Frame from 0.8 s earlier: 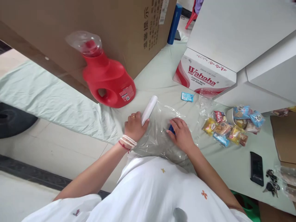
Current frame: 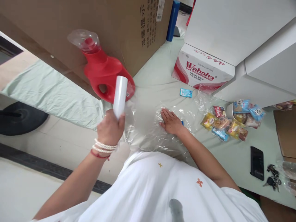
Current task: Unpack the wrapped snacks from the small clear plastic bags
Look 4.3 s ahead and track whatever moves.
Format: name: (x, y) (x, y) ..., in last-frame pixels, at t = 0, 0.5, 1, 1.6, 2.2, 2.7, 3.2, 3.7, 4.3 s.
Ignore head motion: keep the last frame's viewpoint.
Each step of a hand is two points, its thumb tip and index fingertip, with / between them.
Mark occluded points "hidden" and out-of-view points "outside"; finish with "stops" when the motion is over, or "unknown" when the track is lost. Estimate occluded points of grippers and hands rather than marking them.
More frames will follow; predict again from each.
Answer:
dark blue snack packet: (171, 127) (172, 129) (174, 125) (177, 124) (171, 125) (174, 126) (173, 126) (175, 129) (175, 129)
sheet of cling film: (164, 129) (170, 132) (173, 132) (173, 132) (173, 132) (173, 132) (173, 132) (172, 131) (177, 124)
roll of cling film: (118, 111) (120, 125) (125, 115) (119, 114) stops
left hand: (124, 116)/(119, 115) (127, 120)/(123, 120) (128, 116)/(125, 114) (160, 124)/(164, 118) (164, 123)/(165, 113) (164, 124)/(165, 113) (163, 123)/(164, 113) (146, 146)/(150, 144) (163, 114)/(157, 117)
right hand: (160, 123)/(161, 113) (162, 118)/(163, 110) (176, 122)/(174, 114) (182, 128)/(183, 120) (171, 131)/(172, 122) (173, 132)/(173, 122) (174, 132)/(175, 125) (183, 161)/(181, 159) (196, 131)/(194, 133)

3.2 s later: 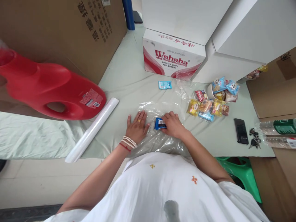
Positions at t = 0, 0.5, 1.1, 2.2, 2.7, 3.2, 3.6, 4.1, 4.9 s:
dark blue snack packet: (160, 123) (163, 125) (163, 125) (157, 124) (165, 123) (161, 124) (162, 124) (160, 124) (168, 124)
dark blue snack packet with barcode: (159, 126) (162, 128) (162, 128) (157, 127) (165, 126) (161, 127) (162, 126) (160, 126) (167, 125)
sheet of cling film: (160, 129) (160, 128) (163, 120) (159, 116) (161, 115) (156, 119) (162, 124) (162, 125) (169, 124)
left hand: (149, 123)/(148, 112) (136, 153)/(141, 148) (145, 115)/(140, 119) (142, 125)/(147, 120) (157, 126)/(159, 121) (157, 126)/(158, 124) (148, 115)/(142, 108) (143, 123)/(144, 120) (162, 122)/(166, 120)
right hand: (162, 128)/(162, 121) (178, 154)/(176, 152) (183, 121)/(182, 123) (159, 126)/(155, 123) (167, 108)/(165, 100) (164, 124)/(159, 124) (166, 132)/(156, 127) (165, 132)/(156, 128) (169, 140)/(163, 128)

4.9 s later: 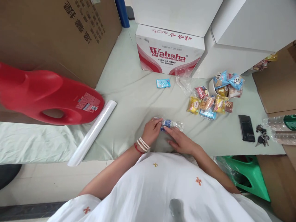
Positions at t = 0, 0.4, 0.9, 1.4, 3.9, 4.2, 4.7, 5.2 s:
dark blue snack packet: (166, 125) (162, 125) (156, 122) (157, 126) (219, 95) stops
dark blue snack packet with barcode: (166, 126) (162, 127) (157, 124) (157, 128) hidden hidden hidden hidden
small clear plastic bag: (184, 81) (184, 81) (184, 81) (184, 81) (184, 81) (187, 78) (160, 128) (170, 124)
sheet of cling film: (168, 125) (166, 126) (156, 122) (158, 125) (219, 95) stops
left hand: (160, 122)/(165, 121) (162, 129)/(164, 122) (158, 128)/(159, 123) (161, 126)/(159, 122) unknown
right hand: (169, 141)/(162, 129) (179, 128)/(179, 128) (160, 117)/(158, 119) (162, 121)/(160, 120) (206, 91)/(203, 90) (195, 75)/(201, 74) (166, 123)/(166, 125) (190, 117)/(188, 121)

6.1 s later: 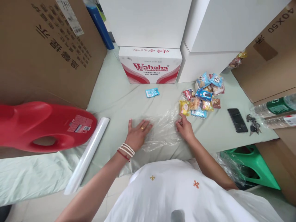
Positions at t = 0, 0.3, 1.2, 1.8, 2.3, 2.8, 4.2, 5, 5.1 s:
light blue snack packet: (152, 93) (152, 93) (156, 91) (157, 125) stops
white bowl of snacks: (210, 85) (210, 85) (210, 85) (210, 85) (210, 85) (210, 85) (229, 87) (232, 76) (231, 75)
left hand: (143, 133)/(154, 125) (147, 132)/(148, 122) (150, 143)/(149, 123) (142, 131)/(143, 120) (128, 146)/(126, 134) (124, 152)/(124, 140) (128, 150)/(127, 145) (127, 150)/(123, 136) unknown
right hand: (176, 123)/(178, 114) (185, 126)/(187, 117) (157, 93)/(155, 90) (161, 129)/(157, 124) unknown

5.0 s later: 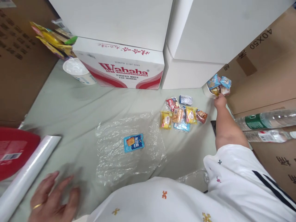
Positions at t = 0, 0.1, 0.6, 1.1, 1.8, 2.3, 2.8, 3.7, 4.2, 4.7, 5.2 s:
white paper cup: (79, 71) (79, 71) (79, 71) (75, 70) (123, 121) (129, 121) (122, 116) (245, 62) hidden hidden hidden
crumpled white plastic wad: (75, 67) (75, 67) (75, 67) (72, 66) (122, 119) (139, 127) (166, 89) stops
pink translucent bowl: (56, 53) (56, 53) (56, 53) (56, 53) (56, 53) (56, 53) (56, 53) (56, 53) (56, 53) (54, 67) (52, 81)
bunch of assorted snack packets: (55, 40) (55, 40) (55, 40) (55, 40) (55, 40) (55, 40) (55, 40) (55, 40) (55, 40) (51, 53) (47, 66)
right hand: (216, 99)/(216, 95) (215, 99)/(218, 94) (175, 136)/(171, 128) (192, 158)/(190, 149) (125, 128)/(126, 115) (138, 134)/(136, 122) (166, 92)/(174, 87) (244, 68)/(252, 66) (214, 114)/(213, 112) unknown

